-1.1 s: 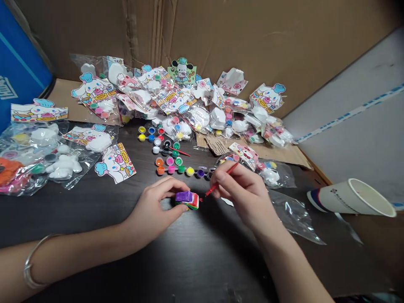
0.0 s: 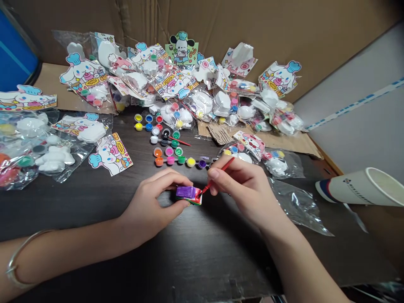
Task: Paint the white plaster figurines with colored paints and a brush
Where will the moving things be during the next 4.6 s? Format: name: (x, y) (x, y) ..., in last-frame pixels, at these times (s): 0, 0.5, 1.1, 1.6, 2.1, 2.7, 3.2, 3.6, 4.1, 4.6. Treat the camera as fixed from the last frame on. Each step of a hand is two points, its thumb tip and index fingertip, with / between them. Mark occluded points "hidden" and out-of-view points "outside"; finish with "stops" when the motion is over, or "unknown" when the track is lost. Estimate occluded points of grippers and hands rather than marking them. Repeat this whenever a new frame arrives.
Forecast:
red paintbrush: (216, 177) (216, 178) (218, 174) (223, 171) (226, 180) (221, 179) stops
left hand: (182, 197)/(193, 192) (183, 197)/(194, 194) (184, 196)/(195, 194) (184, 197)/(194, 195) (185, 201)/(193, 193) stops
right hand: (206, 169)/(213, 181) (207, 169)/(214, 183) (207, 165)/(214, 180) (211, 163)/(218, 176) (212, 170)/(221, 187) stops

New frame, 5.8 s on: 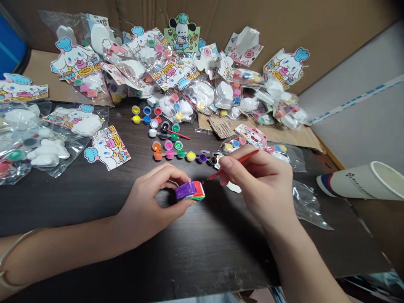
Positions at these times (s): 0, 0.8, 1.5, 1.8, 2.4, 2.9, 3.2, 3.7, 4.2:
multicolored painted plaster figurine: (191, 191) (191, 195) (192, 196) (192, 196) (196, 198) stops
red paintbrush: (230, 167) (227, 170) (234, 170) (240, 170) (234, 180) (234, 181) (232, 178) (243, 173) (235, 164)
left hand: (187, 198)/(190, 188) (184, 194)/(192, 192) (187, 196)/(190, 193) (187, 199)/(192, 193) (191, 203)/(194, 191) (192, 204)/(194, 188) (192, 205)/(193, 189) (191, 205)/(193, 190) (197, 211)/(189, 189)
right hand: (213, 157)/(223, 175) (210, 161)/(221, 179) (214, 162)/(227, 178) (219, 162)/(229, 179) (222, 169)/(227, 188) (222, 174)/(228, 191) (220, 171)/(225, 188) (231, 165)/(233, 180) (224, 155)/(230, 168)

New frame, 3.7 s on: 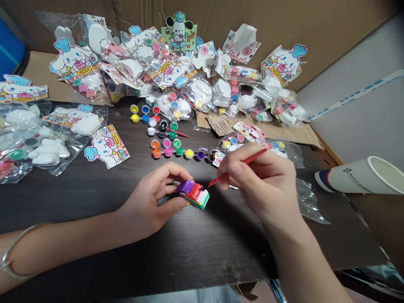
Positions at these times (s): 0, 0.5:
red paintbrush: (236, 167) (230, 159)
left hand: (188, 200)/(190, 186) (194, 206)/(186, 185)
right hand: (223, 160)/(227, 175) (218, 150)/(225, 164)

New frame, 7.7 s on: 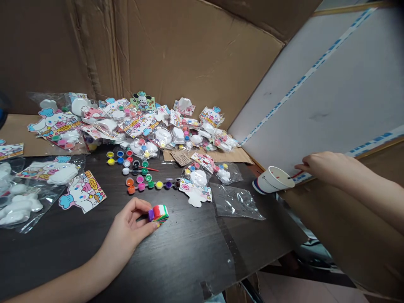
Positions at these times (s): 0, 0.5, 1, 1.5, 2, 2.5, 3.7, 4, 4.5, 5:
multicolored painted plaster figurine: (158, 214) (158, 214) (158, 215) (155, 213) (159, 219) (160, 220) (152, 207) (154, 208) (156, 208) (157, 210)
red paintbrush: (299, 173) (305, 172) (237, 170) (140, 168) (134, 168) (135, 174) (163, 165) (179, 179) (177, 182) (173, 186)
left hand: (159, 222)/(148, 214) (158, 223)/(149, 214) (159, 225)/(147, 216) (157, 223)/(146, 214) (160, 230)/(150, 217) (162, 230)/(151, 219) (155, 216)/(141, 210) (157, 217)/(143, 210) (161, 214)/(146, 207) (161, 218)/(150, 208)

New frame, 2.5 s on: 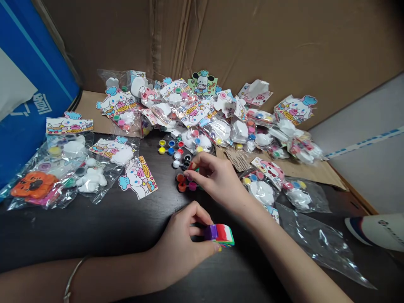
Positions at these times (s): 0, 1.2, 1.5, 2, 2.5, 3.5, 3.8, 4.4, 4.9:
multicolored painted plaster figurine: (220, 235) (213, 218) (216, 219) (220, 221) (219, 223) (221, 226) stops
red paintbrush: (193, 171) (244, 172) (277, 203) (271, 206) (263, 210) (256, 211) (255, 209) (263, 206) (280, 205)
left hand: (224, 249)/(209, 229) (218, 231)/(199, 216) (219, 232)/(201, 217) (229, 234)/(206, 214) (226, 236)/(209, 217) (226, 238)/(209, 221) (225, 241)/(209, 224) (228, 239)/(210, 221) (229, 238)/(209, 218)
right hand: (185, 172)/(192, 173) (241, 164)/(247, 163) (273, 193)/(279, 203) (273, 193)/(260, 204) (262, 201)/(252, 216) (243, 200)/(251, 221) (242, 199)/(248, 218) (254, 194)/(253, 208) (280, 192)/(271, 205)

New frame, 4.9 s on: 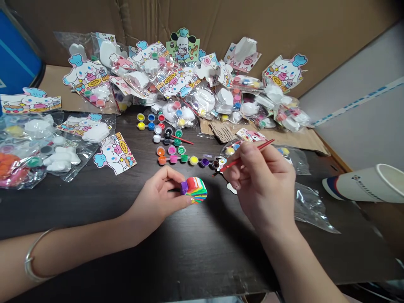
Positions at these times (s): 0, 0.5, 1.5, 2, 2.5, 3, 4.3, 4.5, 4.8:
red paintbrush: (243, 157) (223, 171) (225, 170) (223, 166) (221, 167) (221, 169) (227, 174) (227, 174) (225, 171)
left hand: (199, 200)/(182, 185) (198, 203)/(181, 188) (198, 204)/(182, 190) (198, 205)/(183, 190) stops
right hand: (241, 141)/(237, 161) (212, 159)/(220, 182) (212, 157)/(219, 179) (211, 156)/(217, 172) (209, 158)/(215, 176) (208, 159)/(217, 180) (213, 161)/(222, 185) (211, 163)/(221, 186) (208, 162)/(218, 184)

